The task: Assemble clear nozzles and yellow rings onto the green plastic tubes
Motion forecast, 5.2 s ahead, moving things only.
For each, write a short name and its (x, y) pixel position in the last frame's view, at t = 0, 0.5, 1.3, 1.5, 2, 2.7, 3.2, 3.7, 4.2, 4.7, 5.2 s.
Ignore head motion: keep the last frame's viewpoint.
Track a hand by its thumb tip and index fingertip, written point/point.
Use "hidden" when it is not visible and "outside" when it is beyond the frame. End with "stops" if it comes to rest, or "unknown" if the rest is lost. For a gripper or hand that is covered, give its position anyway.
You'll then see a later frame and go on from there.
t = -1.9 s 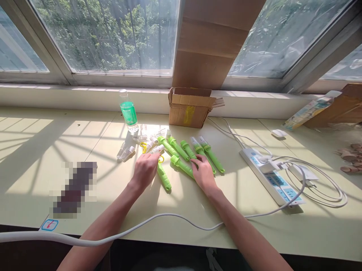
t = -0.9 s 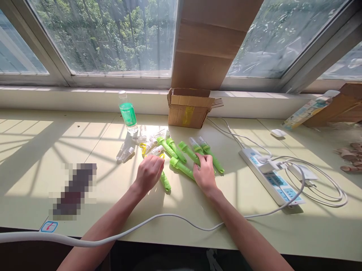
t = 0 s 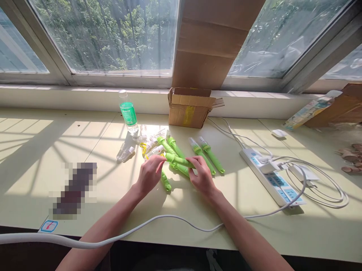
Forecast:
left hand: (163, 163)/(166, 162) (165, 163)/(165, 159) (167, 163)/(168, 160) (167, 163)/(166, 160) (167, 163)/(167, 160) (170, 166)/(167, 158) stops
right hand: (191, 167)/(184, 160) (193, 167)/(186, 160) (193, 168)/(186, 160) (193, 168)/(185, 161) (193, 168)/(185, 161) (193, 168)/(186, 160) (188, 170)/(183, 163) (187, 171)/(181, 163) (184, 172)/(179, 163) (182, 173)/(179, 163) (180, 175)/(178, 163)

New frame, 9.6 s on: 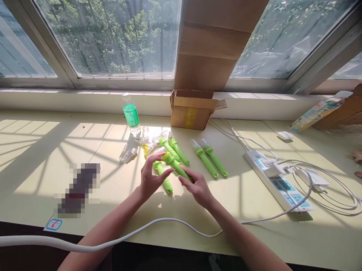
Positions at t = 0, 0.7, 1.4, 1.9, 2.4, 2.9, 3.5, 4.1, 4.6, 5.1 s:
green plastic tube: (179, 169) (180, 171) (179, 171) (179, 174) (181, 172) (182, 174) (181, 175) (182, 177) stops
yellow ring: (167, 157) (167, 157) (167, 159) (168, 160) (170, 159) (171, 161) stops
right hand: (179, 177)/(176, 167) (182, 173)/(177, 178) (180, 175)/(179, 174) (183, 172)/(181, 183) (183, 172)/(180, 173) (184, 171)/(180, 181) (180, 174)/(179, 174) (181, 173)/(177, 178) stops

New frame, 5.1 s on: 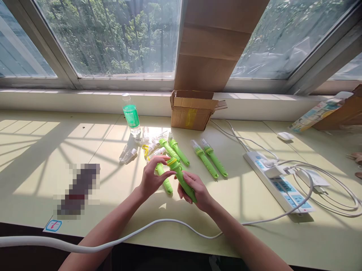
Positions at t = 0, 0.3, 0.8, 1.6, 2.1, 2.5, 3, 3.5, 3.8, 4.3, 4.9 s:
right hand: (182, 174)/(177, 181) (180, 178)/(180, 176) (180, 177)/(177, 178) (181, 174)/(179, 181) (174, 176)/(176, 171) (177, 178)/(177, 175) (178, 177)/(174, 183) (178, 177)/(175, 181) (178, 179)/(179, 177) (179, 175)/(176, 184) (177, 178)/(178, 179)

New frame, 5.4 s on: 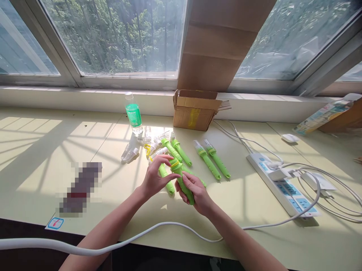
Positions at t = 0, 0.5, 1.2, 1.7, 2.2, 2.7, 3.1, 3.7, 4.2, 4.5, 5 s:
right hand: (182, 176)/(179, 184) (182, 177)/(182, 175) (180, 180)/(180, 176) (182, 177)/(177, 179) (184, 176)/(179, 183) (183, 176)/(181, 175) (183, 174)/(179, 183) (183, 176)/(180, 175) (183, 177)/(181, 176) (182, 177)/(180, 176) (181, 176)/(179, 180)

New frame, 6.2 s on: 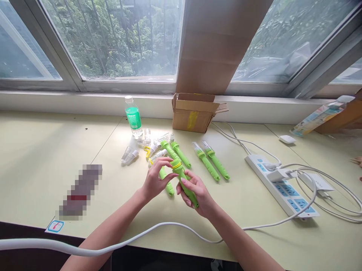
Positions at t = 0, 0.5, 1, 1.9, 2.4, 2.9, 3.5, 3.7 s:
right hand: (181, 179)/(183, 177) (182, 176)/(178, 184) (184, 175)/(180, 181) (181, 178)/(179, 179) (182, 176)/(179, 186) (182, 178)/(183, 178) stops

